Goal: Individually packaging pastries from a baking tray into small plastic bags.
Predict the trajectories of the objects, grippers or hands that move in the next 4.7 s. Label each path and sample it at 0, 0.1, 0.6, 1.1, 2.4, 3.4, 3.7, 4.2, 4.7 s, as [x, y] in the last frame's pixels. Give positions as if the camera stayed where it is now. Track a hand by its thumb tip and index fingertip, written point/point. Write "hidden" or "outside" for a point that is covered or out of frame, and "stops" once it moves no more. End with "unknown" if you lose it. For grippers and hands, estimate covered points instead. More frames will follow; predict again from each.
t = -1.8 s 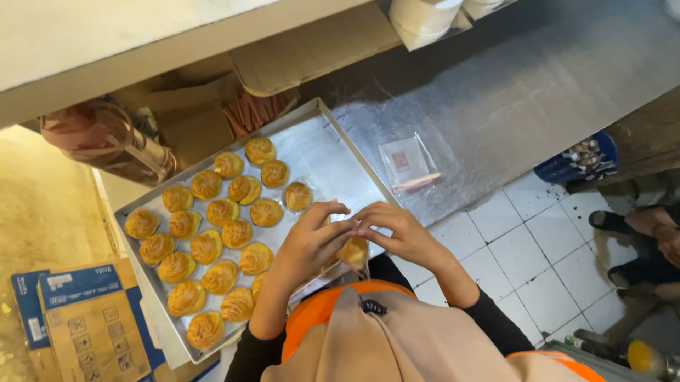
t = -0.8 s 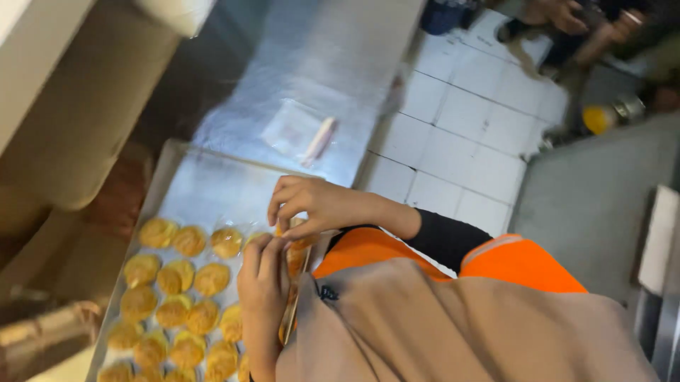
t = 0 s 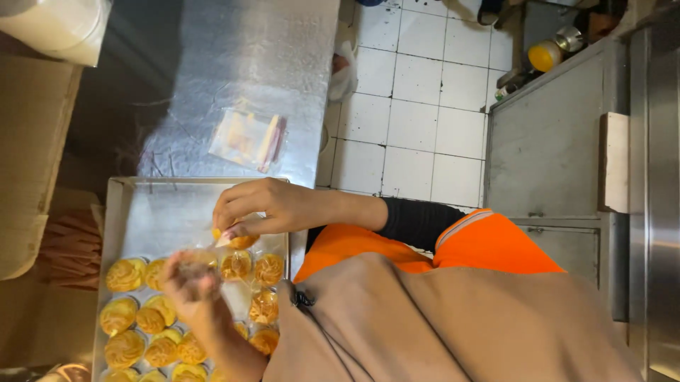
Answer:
cream puff in clear bag: [236, 236] [243, 248] [235, 247] [230, 237] [232, 234] [240, 221] stops
small clear plastic bag: hidden hidden hidden hidden hidden hidden hidden [248, 87] [216, 82]
left hand: [193, 275]/[166, 266] [219, 266]/[198, 248] [203, 268]/[201, 271] [202, 256]/[194, 253] [205, 312]/[200, 304] [203, 298]/[193, 290] [207, 298]/[198, 291] [207, 269]/[201, 262] [203, 246]/[193, 240]
right hand: [231, 238]/[230, 236] [231, 243]/[230, 241] [224, 232]/[221, 231] [206, 217]/[204, 222] [212, 245]/[208, 242] [156, 93]/[148, 77] [201, 74]/[177, 54] [258, 97]/[256, 96] [208, 76]/[214, 73]

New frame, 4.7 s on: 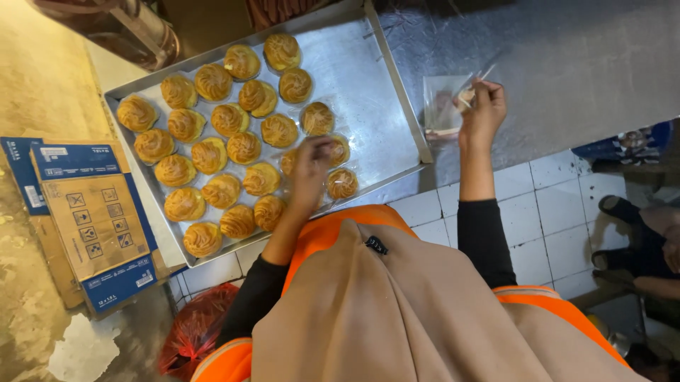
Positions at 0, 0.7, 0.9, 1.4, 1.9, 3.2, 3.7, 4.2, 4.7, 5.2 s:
golden cream puff: [279, 131] [279, 131] [279, 131] [279, 131] [279, 131] [283, 161] [266, 151] [307, 154] [336, 189] [350, 197]
small clear plastic bag: [471, 90] [356, 123] [347, 136] [318, 147] [239, 179] [261, 165] [261, 152] [301, 158] [330, 189] [345, 199]
left hand: [327, 148]/[328, 136] [350, 133]/[343, 115] [350, 142]/[347, 132] [369, 168]/[369, 150] [206, 167]/[206, 150] [242, 164]/[226, 140] [270, 159]/[284, 149] [250, 165]/[247, 139] [335, 170]/[335, 165] [349, 186]/[349, 177]
right hand: [474, 82]/[480, 86] [360, 156]/[357, 146] [356, 157]/[346, 140] [354, 174]/[351, 154] [295, 191]/[283, 181] [305, 185]/[299, 143] [315, 165]/[304, 151] [326, 143]/[326, 137] [341, 167]/[342, 168] [351, 173]/[352, 171]

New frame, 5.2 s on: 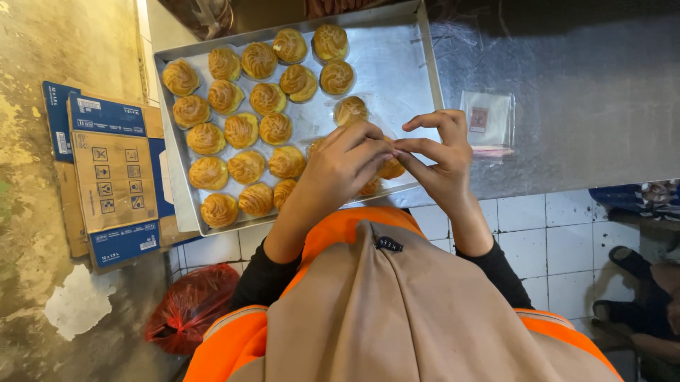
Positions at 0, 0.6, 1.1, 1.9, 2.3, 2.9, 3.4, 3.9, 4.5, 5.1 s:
golden cream puff: [390, 166] [382, 140] [392, 144] [354, 138] [320, 137] [313, 112] stops
small clear plastic bag: [390, 162] [382, 140] [392, 142] [354, 136] [320, 135] [313, 112] stops
left hand: [391, 155]/[392, 146] [251, 91]/[256, 93] [375, 126]/[375, 116] [337, 113]/[330, 127] [295, 134]/[285, 132] [278, 135]/[279, 124] [312, 107]/[326, 98] [312, 119]/[319, 108] [307, 116]/[313, 106] [321, 120]/[326, 113]
right hand: [391, 146]/[392, 144] [421, 126]/[420, 125] [420, 127]/[419, 126] [374, 140]/[374, 128] [329, 117]/[328, 113] [331, 100]/[331, 88] [330, 131]/[327, 122] [458, 51]/[474, 33] [508, 73]/[522, 67] [480, 112]/[481, 111]

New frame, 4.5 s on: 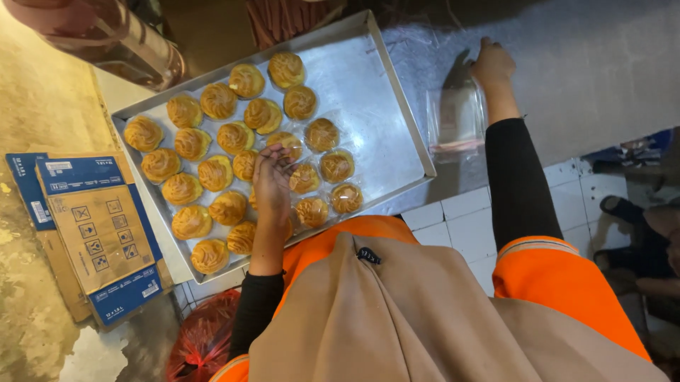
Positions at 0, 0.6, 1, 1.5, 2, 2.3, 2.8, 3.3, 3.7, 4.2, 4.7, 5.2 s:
golden cream puff: [300, 102] [300, 102] [300, 102] [300, 102] [300, 102] [300, 102] [300, 102] [302, 107] [308, 103] [323, 149] [299, 156] [295, 154]
small clear plastic bag: hidden [458, 101] [434, 111] [355, 151] [328, 163] [314, 169] [307, 165] [236, 169] [243, 168] [263, 164] [277, 159] [293, 156]
left hand: [273, 158]/[278, 146] [289, 159]/[292, 150] [392, 170]/[370, 123] [343, 148]/[344, 143] [356, 159]/[357, 138] [376, 178]/[370, 145] [265, 172]/[255, 141] [212, 173]/[199, 162] [216, 169]/[215, 153] [240, 153]/[243, 135] [278, 164]/[249, 139] [280, 166]/[303, 144]
right hand: [473, 61]/[486, 53] [450, 111]/[450, 110] [430, 112]/[436, 117] [370, 162]/[360, 155] [361, 181]/[360, 168] [362, 189]/[359, 168] [315, 198]/[326, 189] [304, 107]/[314, 95] [307, 111]/[319, 91] [342, 150]/[340, 143] [333, 169]/[335, 152] [325, 183]/[323, 173]

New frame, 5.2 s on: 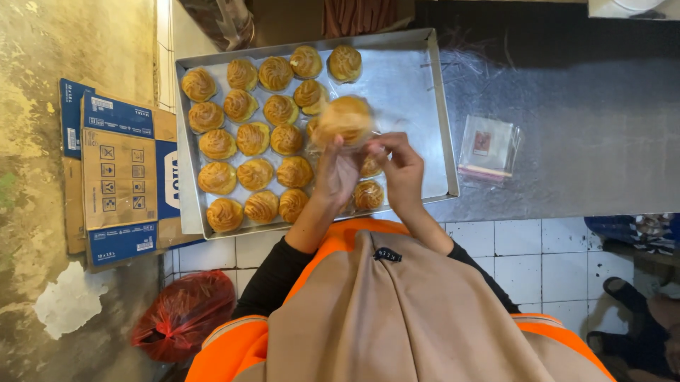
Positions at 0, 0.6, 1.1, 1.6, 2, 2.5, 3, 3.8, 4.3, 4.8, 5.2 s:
golden cream puff: [346, 120] [386, 178] [406, 172] [388, 158] [399, 141] [385, 146] [354, 144] [355, 100] [355, 91] stops
small clear plastic bag: [344, 121] [388, 173] [406, 171] [388, 156] [399, 139] [385, 144] [354, 141] [355, 100] [355, 91] stops
left hand: [328, 128]/[354, 116] [406, 157]/[408, 139] [412, 160]/[413, 155] [361, 132]/[362, 137] [296, 105]/[292, 92] [357, 123]/[355, 127] [333, 130]/[319, 133] [334, 118]/[336, 95] [365, 126]/[369, 98] [328, 148]/[331, 120] [343, 138]/[353, 115]
right hand: [369, 151]/[368, 142] [400, 159]/[398, 166] [411, 152]/[414, 149] [405, 150]/[408, 148] [418, 139]/[419, 135] [424, 127]/[436, 118] [369, 139]/[367, 132] [361, 89]/[363, 83] [382, 135]/[375, 133] [474, 57]/[479, 33] [508, 63]/[517, 39]

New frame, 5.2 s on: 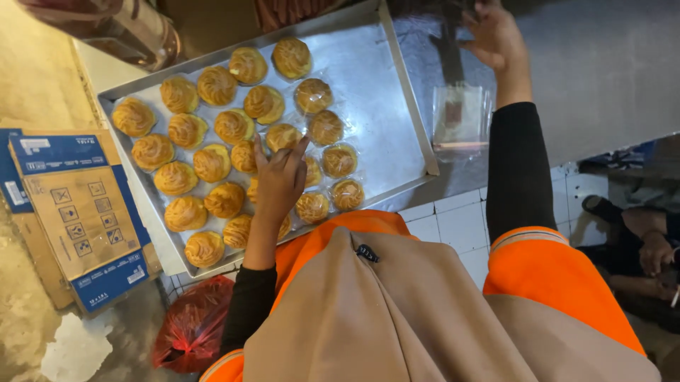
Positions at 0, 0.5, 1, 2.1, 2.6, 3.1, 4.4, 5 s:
golden cream puff: [263, 104] [263, 104] [263, 104] [263, 104] [263, 104] [263, 104] [247, 120] [276, 177]
small clear plastic bag: hidden hidden [514, 129] [369, 140] [338, 169] [338, 164] [184, 190] [215, 187]
left hand: [302, 160]/[306, 136] [306, 164]/[316, 140] [319, 167]/[333, 155] [349, 162]/[359, 147] [335, 164]/[339, 152] [328, 167]/[330, 161] [139, 211]/[135, 184] [177, 196]/[169, 164]
right hand: [465, 25]/outside [470, 87]/[468, 66] [497, 114]/[503, 106] [367, 161]/[370, 164] [344, 179]/[337, 174] [342, 189]/[337, 165] [245, 130]/[260, 113] [296, 179]/[291, 166]

